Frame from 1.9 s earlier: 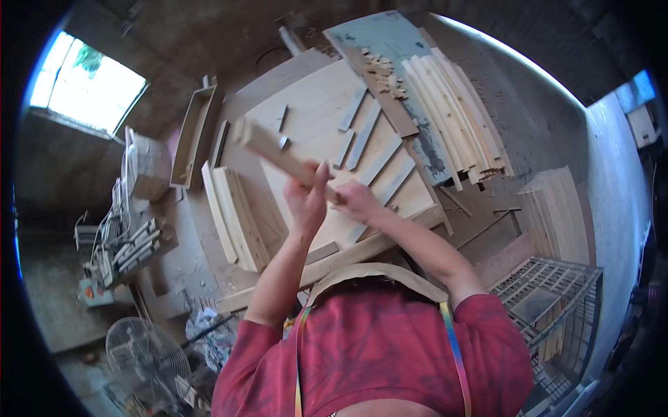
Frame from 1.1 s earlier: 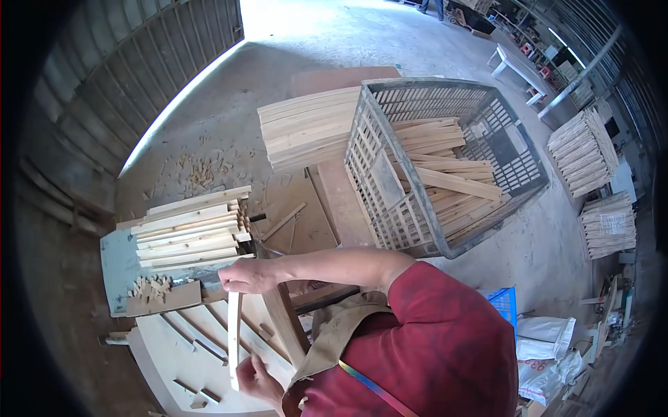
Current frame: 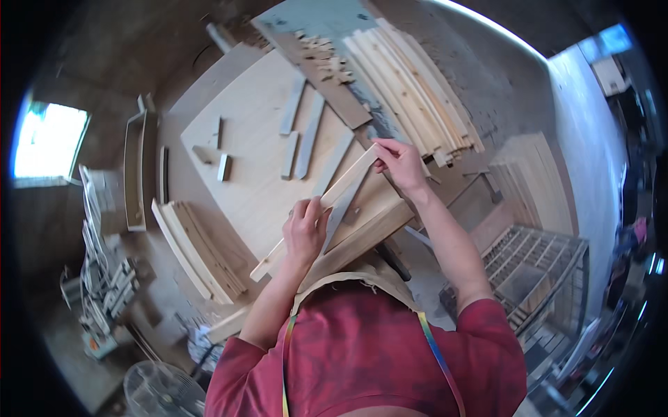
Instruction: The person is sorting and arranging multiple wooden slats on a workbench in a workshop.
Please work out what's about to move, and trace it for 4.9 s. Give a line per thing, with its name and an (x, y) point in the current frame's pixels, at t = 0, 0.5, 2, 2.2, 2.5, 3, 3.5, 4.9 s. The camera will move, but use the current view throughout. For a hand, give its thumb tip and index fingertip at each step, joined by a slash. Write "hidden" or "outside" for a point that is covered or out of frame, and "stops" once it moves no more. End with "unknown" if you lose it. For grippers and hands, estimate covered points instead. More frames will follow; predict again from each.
pale wooden slat: (318, 208) (309, 189) (307, 187) (307, 186) (312, 189) (316, 188) (305, 182) (346, 185)
left hand: (325, 211)/(317, 199) (301, 190)/(300, 188) (320, 185)/(311, 168) (321, 184)/(312, 168) (329, 187)/(319, 170) (329, 190)/(318, 175) (307, 180)/(303, 181) (311, 217)/(308, 214)
right hand: (373, 148)/(369, 141) (345, 113)/(345, 113) (488, 380)/(485, 380) (463, 323)/(459, 317) (427, 242)/(424, 234) (349, 130)/(356, 124) (331, 114)/(333, 106) (393, 101)/(392, 99)

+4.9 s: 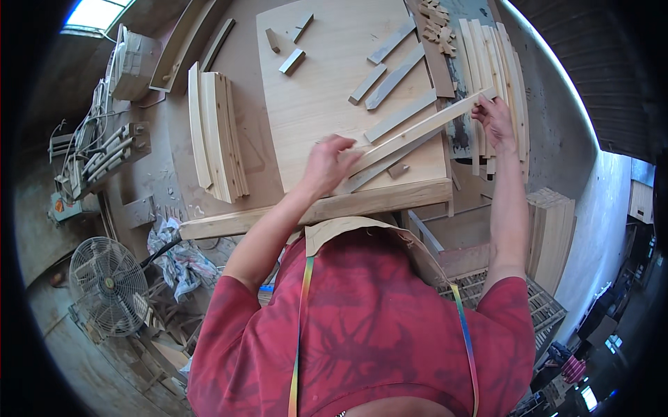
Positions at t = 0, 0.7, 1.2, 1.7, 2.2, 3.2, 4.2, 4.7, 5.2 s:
pale wooden slat: (402, 140) (396, 137) (396, 137) (399, 129) (387, 131) (385, 146) (316, 122) (188, 122) (199, 116)
left hand: (356, 150)/(353, 146) (355, 165)/(357, 160) (365, 181)/(375, 156) (363, 174)/(373, 152) (358, 170)/(366, 150) (365, 174)/(374, 154) (306, 137)/(307, 133) (186, 134)/(187, 136) (195, 125)/(196, 126)
right hand: (480, 95)/(479, 92) (459, 96)/(465, 85) (454, 100)/(460, 90) (461, 99)/(456, 86) (454, 95)/(452, 92) (447, 136)/(450, 135) (373, 129)/(369, 119) (394, 144)/(394, 140) (390, 149)/(391, 144)

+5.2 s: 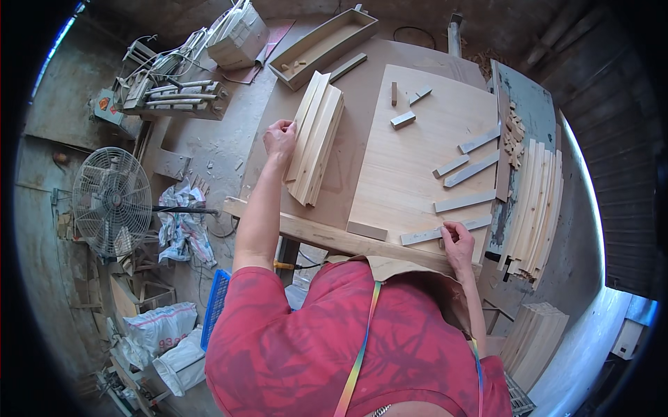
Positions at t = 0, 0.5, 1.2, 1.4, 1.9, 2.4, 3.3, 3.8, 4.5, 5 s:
pale wooden slat: (301, 117) (301, 117) (300, 118) (301, 118) (300, 118) (299, 118) (262, 120) (366, 170) (382, 174) (382, 175)
left hand: (293, 122)/(292, 124) (294, 124)/(291, 125) (311, 130)/(292, 122) (310, 130)/(292, 122) (308, 131)/(290, 123) (301, 131)/(286, 135) (262, 129)/(264, 134) (361, 191)/(355, 187) (365, 210)/(362, 196) (368, 210)/(365, 204)
right hand: (444, 228)/(445, 224) (444, 227)/(445, 224) (444, 228)/(444, 225) (444, 227)/(444, 224) (445, 227)/(445, 225) (444, 226)/(445, 224) (435, 217)/(435, 215) (362, 175)/(361, 173) (372, 181)/(372, 176) (377, 178)/(377, 171)

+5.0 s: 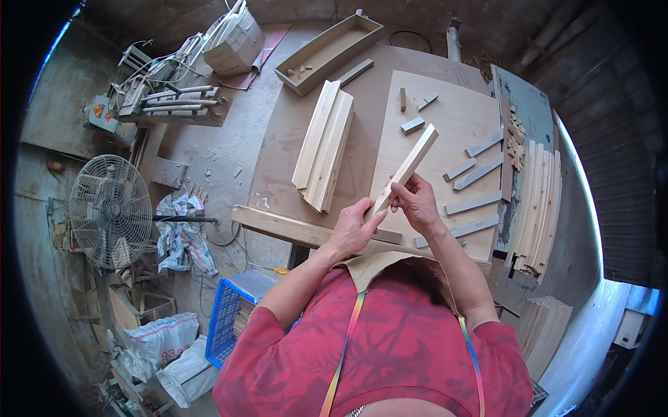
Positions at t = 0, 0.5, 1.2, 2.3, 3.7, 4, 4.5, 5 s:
pale wooden slat: (398, 180) (405, 190) hidden (408, 199) stops
pale wooden slat: (312, 132) (312, 132) (316, 136) (317, 141) (324, 140) (325, 139) (331, 140) (331, 141)
left hand: (385, 214)/(380, 209) (310, 153)/(298, 149) (315, 158)/(306, 151) (316, 157)/(304, 152) (331, 163)/(316, 155) (326, 162)/(319, 152) (330, 165)/(326, 156) (333, 170)/(328, 161)
right hand: (394, 183)/(392, 176) (411, 180)/(407, 175) unknown

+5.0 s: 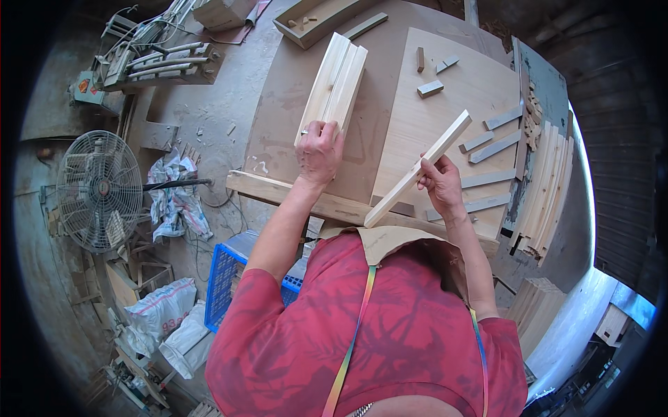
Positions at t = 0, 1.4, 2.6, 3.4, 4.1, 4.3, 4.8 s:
pale wooden slat: (420, 169) (383, 154) (379, 152) (313, 88) stops
left hand: (340, 133)/(335, 123) (380, 171)/(378, 167) (372, 164)/(372, 159) (308, 90)/(306, 91) (320, 93)/(311, 94) stops
right hand: (425, 159)/(421, 154) (384, 144)/(380, 140) (380, 154)/(379, 142) (405, 171)/(402, 169) (408, 177)/(406, 176) stops

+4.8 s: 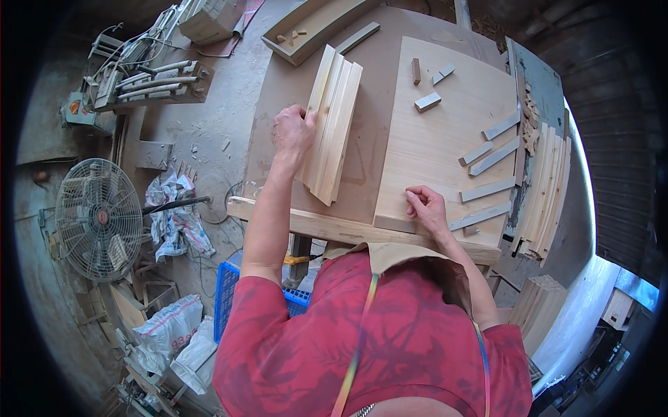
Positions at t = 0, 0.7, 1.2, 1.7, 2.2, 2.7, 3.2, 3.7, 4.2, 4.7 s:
pale wooden slat: (312, 107) (395, 160) (410, 184) (410, 186) (409, 186) (404, 173) (346, 118) (342, 116) (342, 114) (328, 118)
pale wooden slat: (333, 125) (333, 125) (337, 118) (301, 109) (310, 109) stops
left hand: (313, 112)/(304, 114) (390, 169)/(383, 165) (346, 142)/(328, 131) (309, 117)/(294, 118) (313, 110)/(302, 112) (310, 114)/(305, 112) (351, 154)/(336, 137) (344, 150)/(330, 138) (345, 151)/(330, 138) (328, 148)/(305, 122)
right hand: (409, 193)/(406, 191) (408, 168)/(400, 165) (412, 171)/(409, 178) (411, 173)/(409, 180) (411, 173)/(409, 182) (404, 161)/(402, 169) (343, 117)/(345, 127) (338, 113)/(354, 124) (341, 118)/(354, 127) (435, 201)/(437, 205)

